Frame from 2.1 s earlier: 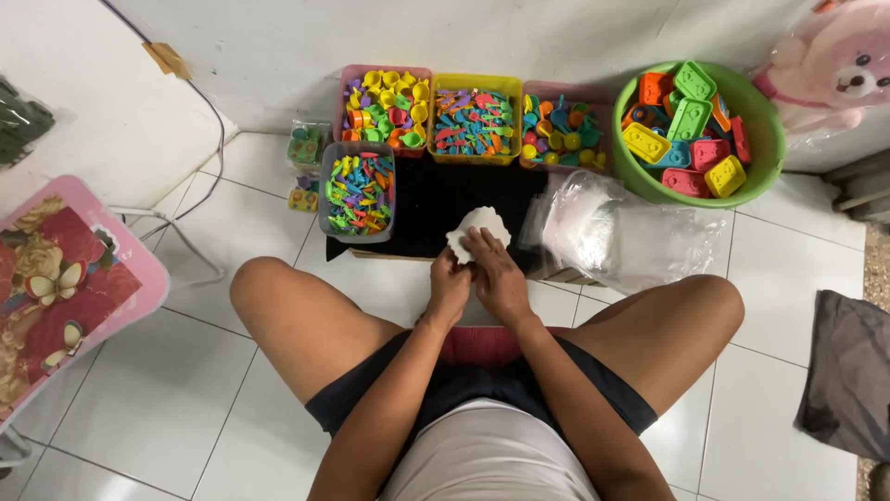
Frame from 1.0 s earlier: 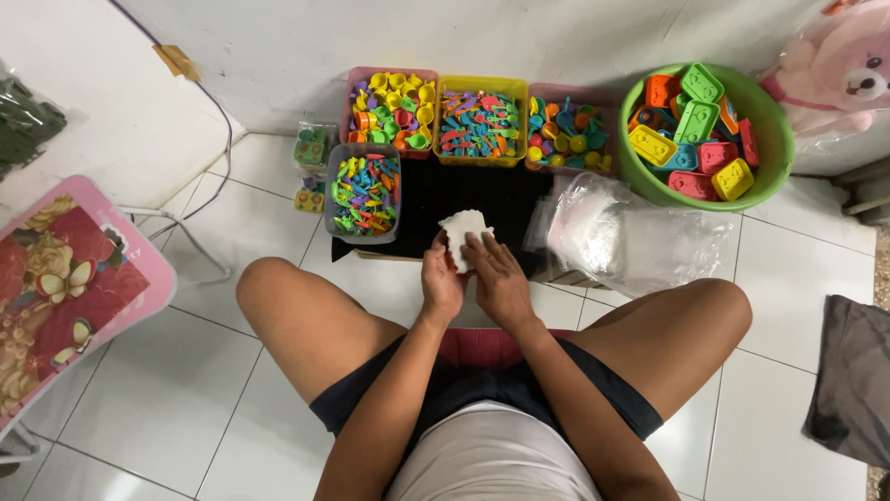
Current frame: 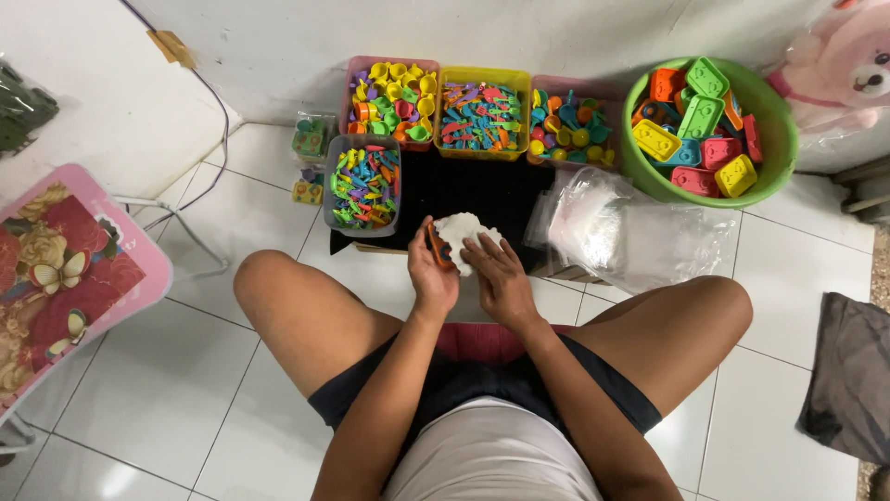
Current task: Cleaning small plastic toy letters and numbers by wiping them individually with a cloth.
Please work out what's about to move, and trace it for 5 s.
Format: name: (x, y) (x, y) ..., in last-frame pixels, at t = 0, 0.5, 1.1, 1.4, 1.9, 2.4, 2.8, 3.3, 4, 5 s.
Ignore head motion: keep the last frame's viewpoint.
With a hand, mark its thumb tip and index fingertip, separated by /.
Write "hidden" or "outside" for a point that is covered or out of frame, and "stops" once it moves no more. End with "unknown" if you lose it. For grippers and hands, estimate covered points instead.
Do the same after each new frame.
orange toy stove with blue burners: (438, 246) (453, 245) (472, 244) (466, 239) (457, 241) (471, 243) (460, 245) (459, 244) (458, 242) (446, 246)
white and lilac cloth: (466, 241) (480, 230) (482, 235) (483, 231) (474, 242) (500, 252) (489, 237) (482, 238) (476, 231) (467, 236)
left hand: (416, 232)/(427, 214) (472, 235)/(469, 217) (478, 246)/(484, 233) (472, 241)/(480, 230) (442, 233)/(454, 220) (465, 237)/(448, 228) (473, 252)/(458, 226) (477, 266)/(478, 240) (464, 240)/(458, 217) (436, 233)/(440, 221)
right hand: (479, 264)/(459, 249) (492, 253)/(480, 222) (498, 249)/(488, 223) (492, 251)/(484, 221) (484, 258)/(476, 234) (526, 250)/(519, 238) (491, 257)/(479, 231) (484, 258)/(462, 236) (484, 256)/(470, 232) (476, 266)/(463, 240)

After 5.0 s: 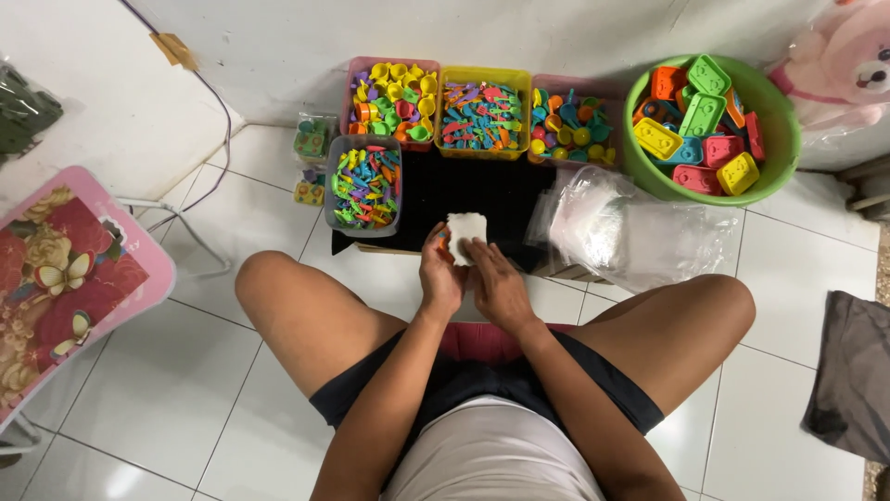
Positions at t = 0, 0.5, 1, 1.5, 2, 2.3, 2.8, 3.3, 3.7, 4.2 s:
orange toy stove with blue burners: (446, 246) (454, 241) (459, 240) hidden hidden hidden (473, 248) (478, 244) (465, 245) (474, 250)
white and lilac cloth: (467, 237) (481, 231) (484, 239) (481, 236) (474, 242) (473, 242) (491, 247) (493, 264) (491, 264) (489, 242)
left hand: (436, 233)/(440, 221) (469, 245)/(454, 226) (481, 247)/(462, 227) (477, 264)/(476, 241) (481, 264)/(480, 247) (475, 266)/(478, 255) (488, 255)/(489, 243) (468, 237)/(471, 227) (453, 233)/(463, 215) (471, 238)/(474, 221)
right hand: (477, 266)/(463, 240) (483, 256)/(472, 228) (494, 258)/(489, 225) (483, 258)/(466, 236) (479, 264)/(461, 243) (479, 264)/(456, 242) (502, 253)/(495, 228) (506, 256)/(503, 244) (511, 252)/(502, 246) (493, 257)/(485, 246)

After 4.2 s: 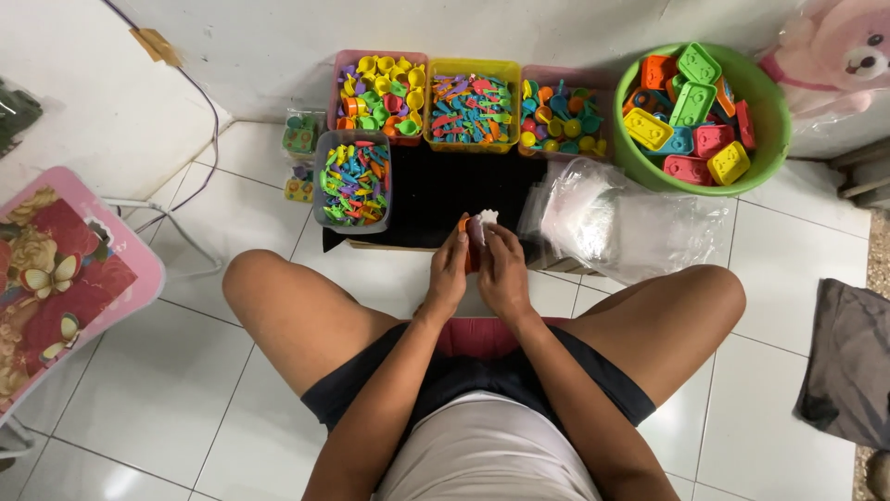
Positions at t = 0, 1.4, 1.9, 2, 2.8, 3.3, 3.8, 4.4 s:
orange toy stove with blue burners: (467, 242) (465, 272) (462, 279) (461, 277) (458, 274) (457, 252) (456, 246) (453, 244)
white and lilac cloth: (483, 234) (467, 246) (458, 251) (461, 246) (469, 242) (468, 248) (472, 260) (482, 259)
left hand: (464, 230)/(466, 212) (451, 250)/(473, 259) (450, 251)/(469, 262) (445, 251)/(467, 263) (449, 246)/(471, 255) (445, 240)/(464, 248) (439, 242)/(457, 250) (438, 241)/(444, 277)
right hand: (486, 249)/(478, 237) (485, 257)/(464, 253) (482, 259)/(462, 257) (474, 268)/(453, 259) (474, 267)/(460, 246) (490, 263)/(476, 243) (489, 262)/(477, 253) (504, 260)/(491, 249)

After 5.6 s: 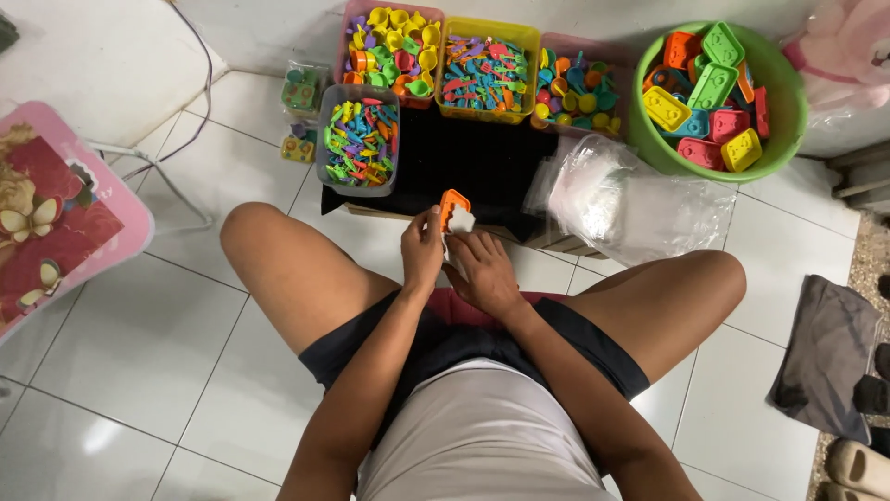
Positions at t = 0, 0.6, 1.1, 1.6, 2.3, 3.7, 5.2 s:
orange toy stove with blue burners: (453, 213) (466, 214) (457, 221) (449, 221) (453, 221) (452, 232) (435, 176)
white and lilac cloth: (459, 230) (475, 246) (466, 240) (459, 237) (477, 256) (468, 241) (446, 181)
left hand: (435, 206)/(440, 213) (471, 224)/(457, 198) (432, 214)/(463, 230) (424, 215)/(456, 234) (431, 214)/(454, 208) (444, 209)/(457, 242) (447, 150)/(447, 184)
right hand: (449, 258)/(443, 242) (465, 247)/(468, 251) (457, 251)/(461, 255) (463, 269)/(446, 237) (485, 244)/(470, 235) (470, 261)/(457, 259) (455, 201)/(434, 192)

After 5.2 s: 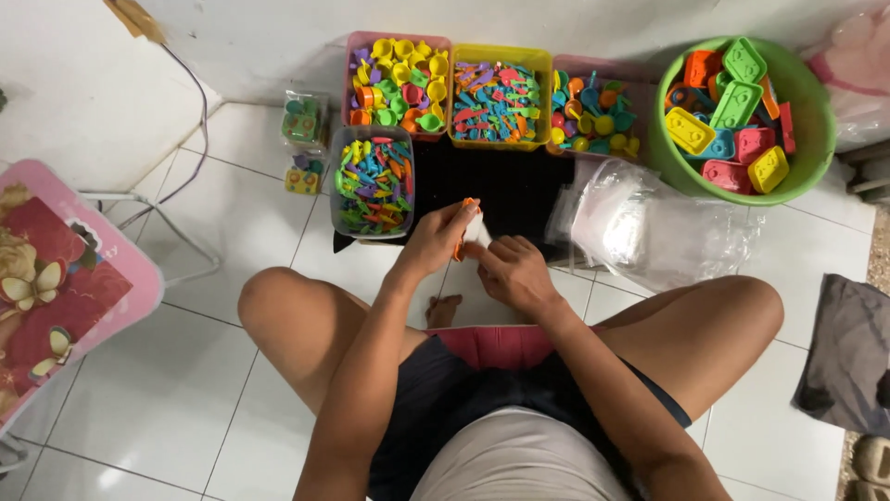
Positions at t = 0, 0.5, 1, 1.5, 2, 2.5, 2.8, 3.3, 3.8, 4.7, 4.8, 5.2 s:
orange toy stove with blue burners: (464, 228) (462, 246) (465, 243) (465, 247) (470, 235) (468, 245) (477, 237) (487, 245) (469, 226) (481, 226) (479, 248) (482, 239)
white and lilac cloth: (477, 234) (478, 246) (472, 254) (500, 242) (509, 241) (480, 230) (518, 231) (499, 230) (498, 236) (489, 235) (491, 225) (511, 220)
left hand: (478, 204)/(476, 234) (474, 212)/(461, 246) (488, 217)/(482, 243) (482, 210)/(475, 246) (475, 196)/(477, 239) (469, 196)/(490, 230) (467, 205)/(491, 232) (487, 213)/(483, 258) (459, 204)/(479, 194) (464, 207)/(501, 207) (471, 205)/(505, 237) (467, 209)/(492, 232)
right hand: (487, 254)/(464, 248) (473, 277)/(463, 263) (465, 283)/(458, 269) (489, 270)/(479, 238) (525, 239)/(518, 226) (482, 258)/(476, 237) (530, 237)/(522, 229) (510, 240)/(501, 222) (505, 249)/(501, 231) (484, 260)/(482, 239) (488, 254)/(484, 231) (522, 238)/(518, 221)

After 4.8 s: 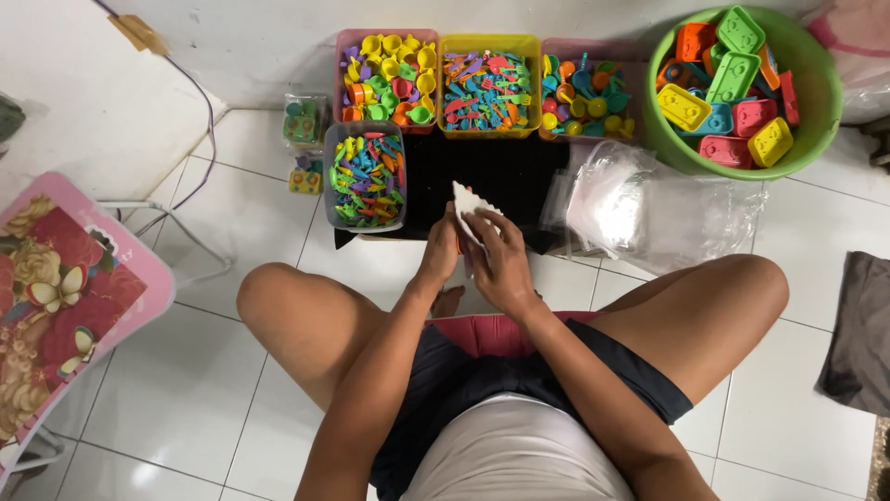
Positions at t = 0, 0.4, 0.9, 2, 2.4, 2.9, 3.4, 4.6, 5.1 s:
orange toy stove with blue burners: (460, 237) (466, 228) (473, 238) (477, 228) (495, 226) (474, 240) hidden (465, 253) (463, 254)
white and lilac cloth: (473, 214) (491, 208) (478, 207) (486, 213) (513, 216) (488, 218) (472, 234) (474, 229) (470, 226)
left hand: (450, 194)/(487, 225) (449, 200)/(477, 222) (467, 214)/(486, 222) (491, 244)/(470, 211) (515, 243)/(476, 208) (487, 244)/(478, 238) (486, 252)/(479, 258) (489, 250)/(476, 265) (479, 257)/(471, 264)
right hand: (472, 243)/(465, 220) (504, 224)/(498, 208) (485, 229)/(479, 210) (506, 240)/(493, 216) (525, 219)/(527, 206) (501, 232)/(497, 224) (477, 251)/(473, 245) (484, 244)/(481, 239) (479, 252)/(478, 249)

